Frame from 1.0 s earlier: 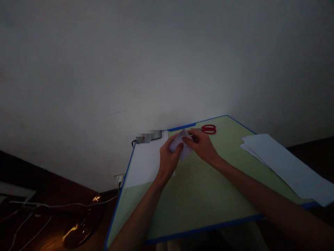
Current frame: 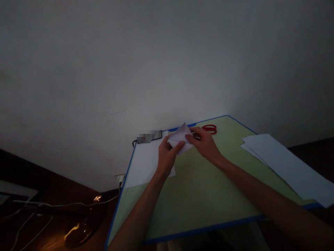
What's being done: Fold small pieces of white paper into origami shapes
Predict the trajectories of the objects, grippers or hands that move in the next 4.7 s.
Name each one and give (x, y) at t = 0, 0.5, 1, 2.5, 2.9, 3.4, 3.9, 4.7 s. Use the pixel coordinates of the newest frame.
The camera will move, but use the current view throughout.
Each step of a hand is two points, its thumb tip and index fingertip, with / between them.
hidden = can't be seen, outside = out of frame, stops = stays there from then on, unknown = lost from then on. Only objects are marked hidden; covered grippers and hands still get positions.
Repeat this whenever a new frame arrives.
folded white paper: (182, 138) (179, 137) (181, 144) (185, 148) (185, 150) (184, 149) (183, 147) (183, 142)
left hand: (184, 142)/(177, 135) (180, 141)/(172, 133) (173, 137)/(176, 139) (180, 142)/(179, 144) (179, 143)/(179, 145) (179, 140)/(178, 142) (180, 140)/(180, 141) (180, 141)/(180, 137)
right hand: (186, 136)/(184, 131) (183, 141)/(182, 131) (185, 139)/(181, 132) (189, 143)/(181, 140) (188, 144)/(181, 142) (185, 142)/(179, 138) (184, 141)/(180, 136) (185, 139)/(181, 133)

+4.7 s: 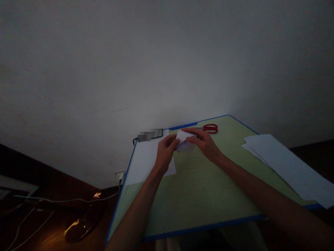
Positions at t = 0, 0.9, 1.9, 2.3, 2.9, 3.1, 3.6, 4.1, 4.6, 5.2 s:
folded white paper: (184, 141) (182, 142) (185, 148) (186, 149) (186, 151) (185, 147) (184, 143) stops
left hand: (181, 139)/(181, 135) (180, 137)/(178, 135) (182, 141)/(181, 143) (184, 142)/(183, 143) (185, 144)/(184, 145) (182, 140)/(181, 142) (181, 138)/(180, 138) (182, 140)/(181, 140) (181, 139)/(180, 135) (183, 141)/(181, 134)
right hand: (186, 137)/(182, 131) (183, 137)/(183, 136) (186, 141)/(185, 143) (188, 142)/(188, 144) (188, 143)/(188, 146) (185, 141)/(183, 143) (184, 139)/(182, 137) (184, 140)/(182, 138) (185, 138)/(182, 135) (187, 137)/(185, 133)

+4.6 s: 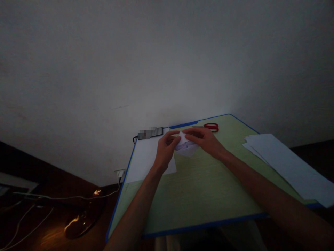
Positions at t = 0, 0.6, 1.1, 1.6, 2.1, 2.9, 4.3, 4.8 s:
folded white paper: (185, 143) (186, 142) (187, 143) (187, 141) (186, 142) (185, 144) (182, 142) (181, 137)
left hand: (182, 137)/(181, 133) (184, 140)/(181, 133) (184, 139)/(182, 138) (182, 138)/(181, 137) (184, 138)/(183, 140) (184, 138)/(182, 138) (179, 136)/(179, 133) (176, 132)/(181, 133)
right hand: (186, 136)/(182, 133) (188, 135)/(186, 131) (186, 141)/(184, 130) (187, 135)/(186, 131) (184, 141)/(184, 136) (184, 138)/(182, 137) (185, 148)/(179, 138) (187, 136)/(186, 135)

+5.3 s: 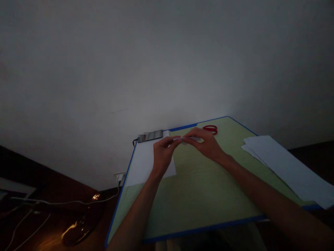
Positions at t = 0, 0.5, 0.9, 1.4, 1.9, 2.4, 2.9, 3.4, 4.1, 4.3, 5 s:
folded white paper: (183, 140) (183, 140) (182, 140) (182, 141) (180, 135) (179, 135) (176, 136) (183, 141) (187, 155) (189, 155) (188, 146)
left hand: (182, 140)/(180, 138) (180, 139)/(178, 137) (177, 139)/(178, 138) (181, 138)/(181, 141) (183, 140)/(181, 147) (184, 139)/(181, 147) (178, 137)/(180, 147) (185, 144)/(183, 149) (186, 147)/(186, 150) (188, 148)/(186, 150) (187, 144)/(185, 149)
right hand: (184, 140)/(183, 140) (185, 139)/(183, 139) (184, 139)/(183, 140) (182, 139)/(181, 139) (184, 137)/(185, 137) (185, 134)/(187, 141) (193, 128)/(191, 133) (186, 142)/(186, 147) (185, 147)/(188, 148) (186, 145)/(188, 149) (193, 136)/(191, 141)

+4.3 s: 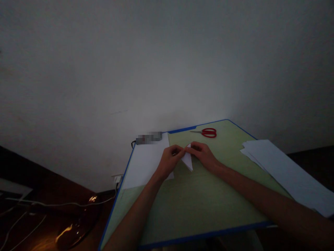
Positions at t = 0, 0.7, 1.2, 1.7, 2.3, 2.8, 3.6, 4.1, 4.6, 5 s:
folded white paper: (187, 158) (187, 149) (183, 152) (184, 154) (186, 152) (187, 150) (184, 145) (182, 144) (182, 144) (184, 148)
left hand: (187, 151)/(185, 153) (186, 147)/(184, 152) (181, 145)/(180, 153) (182, 146)/(179, 155) (181, 147)/(179, 154) (183, 147)/(182, 152) (176, 140)/(176, 152) (179, 141)/(180, 142) (180, 142)/(179, 140) (180, 142)/(179, 147)
right hand: (185, 148)/(187, 151) (192, 139)/(190, 143) (183, 149)/(185, 151) (184, 147)/(191, 153) (186, 146)/(191, 152) (188, 143)/(194, 149) (187, 151)/(185, 144) (188, 143)/(184, 141) (187, 145)/(183, 144) (184, 151)/(182, 148)

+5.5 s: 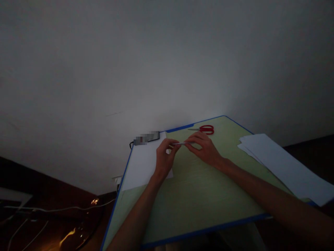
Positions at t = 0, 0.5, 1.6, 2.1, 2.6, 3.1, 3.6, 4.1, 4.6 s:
folded white paper: (182, 144) (183, 145) (182, 145) (179, 143) (180, 142) (181, 147) (176, 156) (175, 154) (175, 148)
left hand: (180, 145)/(178, 145) (181, 146)/(181, 146) (178, 143)/(175, 143) (183, 147)/(180, 153) (181, 144)/(178, 149) (181, 143)/(179, 150) (170, 140)/(172, 149) (172, 140)/(172, 148) (167, 138)/(172, 147)
right hand: (185, 145)/(184, 145) (184, 147)/(185, 146) (185, 145)/(185, 145) (184, 144)/(183, 141) (186, 143)/(187, 143) (182, 146)/(183, 149) (176, 157)/(178, 161) (176, 157)/(179, 161) (178, 152)/(180, 155)

